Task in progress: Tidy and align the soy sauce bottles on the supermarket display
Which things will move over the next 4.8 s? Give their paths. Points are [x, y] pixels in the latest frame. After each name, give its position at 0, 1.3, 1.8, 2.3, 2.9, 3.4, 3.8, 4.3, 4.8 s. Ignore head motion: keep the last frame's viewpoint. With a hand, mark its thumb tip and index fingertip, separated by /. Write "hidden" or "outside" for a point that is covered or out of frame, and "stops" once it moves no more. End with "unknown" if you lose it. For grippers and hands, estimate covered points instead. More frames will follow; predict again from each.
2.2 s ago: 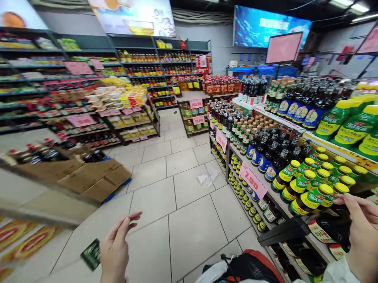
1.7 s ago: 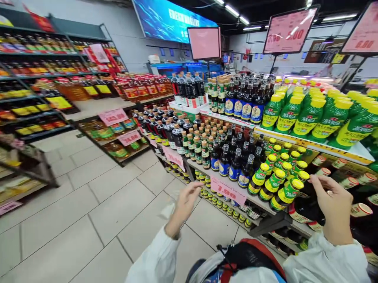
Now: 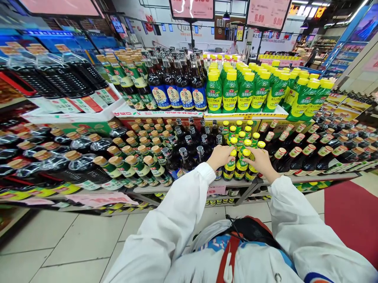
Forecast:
left hand: [234, 158]/[233, 150] [246, 158]/[247, 149] [225, 170]/[226, 164] [215, 161]/[219, 156] [217, 151]/[218, 146] stops
right hand: [245, 159]/[247, 148] [264, 141]/[270, 140] [256, 149]/[261, 144] [254, 133]/[265, 135] [254, 138]/[258, 135] [257, 139]/[254, 133] [240, 135]/[238, 129] [243, 139]/[239, 132] [250, 124]/[250, 119]

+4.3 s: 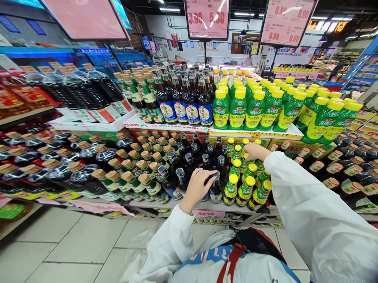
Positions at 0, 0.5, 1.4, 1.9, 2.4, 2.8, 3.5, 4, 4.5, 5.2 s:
dark soy sauce bottle with blue label: hidden hidden [183, 184] [183, 184] [183, 184] [180, 187] [180, 187] [179, 188] [180, 190] [177, 190]
left hand: [214, 178]/[217, 173] [214, 178]/[217, 172] [200, 186]/[201, 177] [163, 186]/[164, 177] [149, 184]/[154, 176] [178, 177]/[181, 170] [177, 177]/[181, 170] [166, 174]/[160, 167] [162, 177]/[167, 169] [159, 176]/[167, 169]
right hand: [247, 162]/[244, 153] [257, 145]/[258, 139] [256, 145]/[258, 140] unknown

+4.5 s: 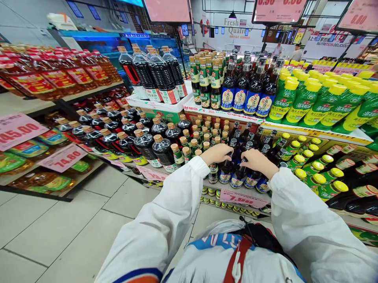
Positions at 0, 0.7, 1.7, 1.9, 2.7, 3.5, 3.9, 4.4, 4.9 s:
left hand: [230, 160]/[232, 153] [229, 159]/[234, 154] [228, 168]/[235, 164] [229, 169]/[236, 165] [231, 169]/[239, 166] [228, 171]/[235, 167] [228, 171]/[235, 168] [243, 152]/[248, 148] [261, 135]/[264, 123]
right hand: [242, 164]/[243, 159] [240, 164]/[243, 156] [260, 156]/[262, 150] [261, 155]/[262, 148] [277, 158]/[281, 153] [276, 148]/[285, 146] [276, 147]/[284, 149] [274, 134]/[279, 130] [268, 139]/[272, 134]

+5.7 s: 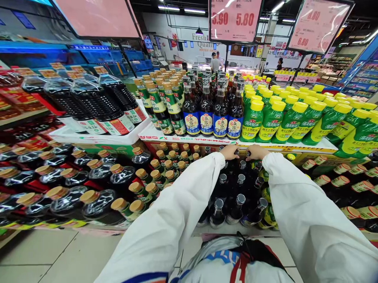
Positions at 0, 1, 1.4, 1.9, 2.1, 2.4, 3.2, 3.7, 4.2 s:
left hand: [238, 158]/[237, 152] [219, 147]/[218, 142] [211, 154]/[209, 146] [209, 155]/[210, 147] [209, 153]/[210, 147] [210, 153]/[209, 146] [208, 153]/[210, 149] [204, 152]/[209, 143] [97, 211]/[107, 202]
right hand: [247, 161]/[247, 153] [237, 168]/[243, 165] [235, 171]/[242, 167] [220, 147]/[226, 140] [218, 150]/[225, 142] [216, 153]/[223, 146] stops

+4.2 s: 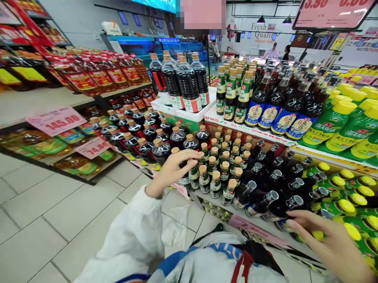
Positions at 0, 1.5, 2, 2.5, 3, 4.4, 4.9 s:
left hand: [197, 163]/[202, 159] [146, 170]/[151, 171] [193, 174]/[197, 168] [201, 176]/[204, 169] [217, 155]/[221, 152] [223, 151]/[226, 145] [221, 148]/[225, 147]

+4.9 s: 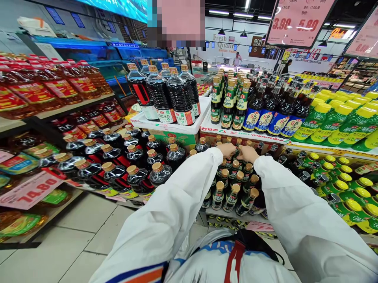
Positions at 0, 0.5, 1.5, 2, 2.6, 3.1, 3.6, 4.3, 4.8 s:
left hand: [228, 158]/[231, 155] [232, 145]/[233, 143] [232, 148]/[234, 142] [230, 140]/[227, 139] [232, 140]/[227, 139] [220, 133]/[219, 134] [221, 138]/[218, 135] [221, 138]/[218, 137] [193, 126]/[194, 128]
right hand: [239, 158]/[242, 154] [247, 154]/[246, 148] [241, 151]/[242, 145] unknown

